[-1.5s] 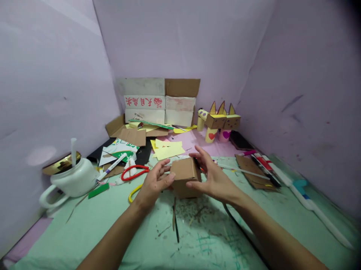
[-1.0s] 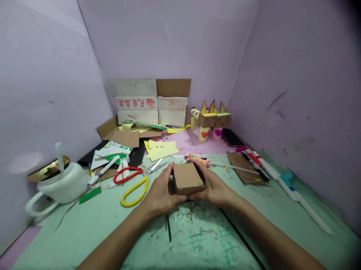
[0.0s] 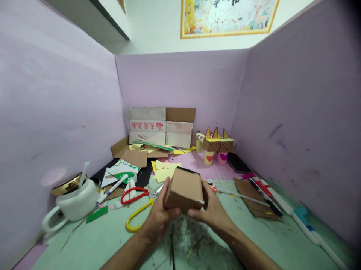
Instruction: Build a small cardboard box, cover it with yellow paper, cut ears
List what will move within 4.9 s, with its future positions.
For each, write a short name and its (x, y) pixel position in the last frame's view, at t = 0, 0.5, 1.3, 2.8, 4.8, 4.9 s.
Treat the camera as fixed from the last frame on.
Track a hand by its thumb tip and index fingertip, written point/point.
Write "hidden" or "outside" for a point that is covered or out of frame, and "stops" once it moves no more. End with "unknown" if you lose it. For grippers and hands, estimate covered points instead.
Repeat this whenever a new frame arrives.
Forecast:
small cardboard box: (185, 191) (187, 197) (186, 195) (186, 198) (162, 178) (161, 178)
left hand: (179, 210)/(168, 176) (187, 222)/(169, 175) (180, 200)/(168, 184) (187, 205)/(168, 183) (154, 180)/(156, 176) (154, 180)/(156, 176)
right hand: (190, 214)/(190, 176) (200, 222)/(198, 173) (193, 198)/(193, 179) (206, 188)/(198, 194) (205, 224)/(203, 231) (179, 236)/(175, 243)

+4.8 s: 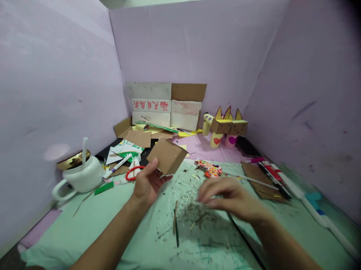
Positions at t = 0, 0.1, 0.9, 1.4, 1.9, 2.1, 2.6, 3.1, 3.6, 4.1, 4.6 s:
small cardboard box: (167, 157) (166, 157) (167, 157) (195, 178) (200, 180) (193, 179) (188, 178) (189, 180) (191, 181) stops
left hand: (158, 159)/(160, 155) (158, 159)/(160, 155) (158, 160)/(160, 158) (195, 199)/(177, 162) (193, 195)/(176, 160) (192, 193)/(175, 160) (192, 191)/(173, 160) (192, 194)/(175, 161) (192, 197)/(176, 160) (205, 203)/(208, 211) (200, 209)/(202, 219)
right hand: (213, 204)/(210, 209) (184, 212)/(179, 217) unknown

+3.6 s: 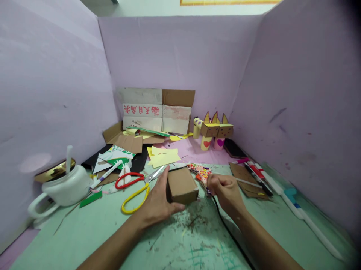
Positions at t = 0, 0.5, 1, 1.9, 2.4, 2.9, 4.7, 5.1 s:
small cardboard box: (182, 186) (183, 185) (183, 185) (183, 185) (176, 191) (177, 190) (192, 188) (201, 175)
red and yellow scissors: (139, 187) (139, 187) (139, 187) (139, 187) (139, 187) (139, 183) (158, 206) (157, 166)
left hand: (183, 202)/(167, 166) (194, 207)/(197, 215) (190, 214)/(191, 224) (150, 169)/(148, 168) (152, 176)/(149, 185) (137, 197)/(146, 184) (167, 209)/(173, 205) (162, 177)/(161, 172)
right hand: (208, 177)/(215, 196) (189, 213)/(210, 216) (185, 211)/(206, 222) (192, 192)/(196, 156) (178, 208)/(182, 165) (185, 209)/(181, 173) (210, 207)/(184, 169) (208, 198)/(204, 161)

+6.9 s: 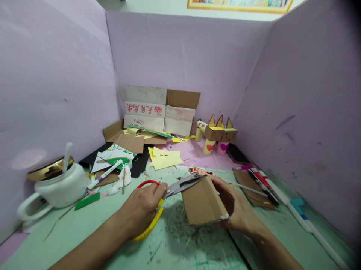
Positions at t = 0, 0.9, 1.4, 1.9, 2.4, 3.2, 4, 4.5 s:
small cardboard box: (204, 201) (201, 205) (201, 204) (200, 204) (195, 210) (195, 208) (191, 202) (186, 207)
thin cardboard offcut strip: hidden hidden hidden hidden hidden (172, 191) (141, 262) (141, 262)
left hand: (150, 199)/(166, 188) (153, 193)/(163, 189) (150, 198)/(162, 193) (152, 195)/(162, 192) (155, 196)/(167, 190) (157, 202)/(167, 199) (169, 181)/(169, 189) unknown
right hand: (210, 224)/(203, 180) (207, 225)/(201, 184) (206, 224)/(201, 182) (205, 226)/(200, 183) (202, 230)/(195, 186) (202, 229)/(196, 188) (200, 212)/(202, 195) (202, 218)/(199, 221)

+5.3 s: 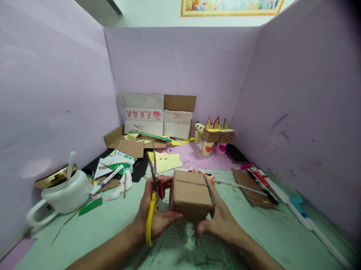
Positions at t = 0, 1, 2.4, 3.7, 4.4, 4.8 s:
small cardboard box: (191, 196) (188, 205) (205, 184) stops
red and yellow scissors: (155, 195) (157, 193) (172, 199) (173, 202) stops
left hand: (182, 215)/(163, 179) (174, 195)/(169, 182) (166, 201)/(177, 182) (164, 200)/(175, 193) (160, 199)/(169, 197) (160, 201)/(169, 203)
right hand: (202, 229)/(200, 171) (201, 224)/(197, 176) (207, 194)/(214, 169) (206, 196)/(214, 172) (204, 198)/(212, 174) (204, 198)/(213, 174)

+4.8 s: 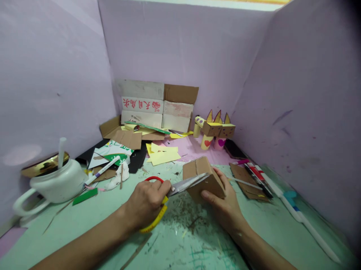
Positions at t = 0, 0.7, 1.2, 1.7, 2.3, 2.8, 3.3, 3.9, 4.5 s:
small cardboard box: (202, 180) (209, 172) (204, 176) (198, 178) (197, 179) (195, 186) (180, 175) (190, 179) (183, 193)
red and yellow scissors: (168, 194) (153, 177) (160, 185) (172, 195) (172, 196) (157, 178) (153, 179) (171, 190) (160, 192)
left hand: (157, 193)/(166, 195) (156, 175)/(157, 168) (157, 185)/(167, 174) (164, 195)/(176, 183) (163, 195)/(172, 192) (172, 181)/(166, 173) (176, 181)/(161, 172) (182, 194)/(173, 181) (168, 176)/(180, 186)
right hand: (202, 190)/(211, 168) (213, 189)/(214, 159) (204, 196)/(212, 162) (196, 193)/(208, 165) (197, 197)/(206, 167) (193, 198)/(212, 164) (186, 213)/(207, 166) (181, 208)/(200, 166) (194, 205)/(198, 165)

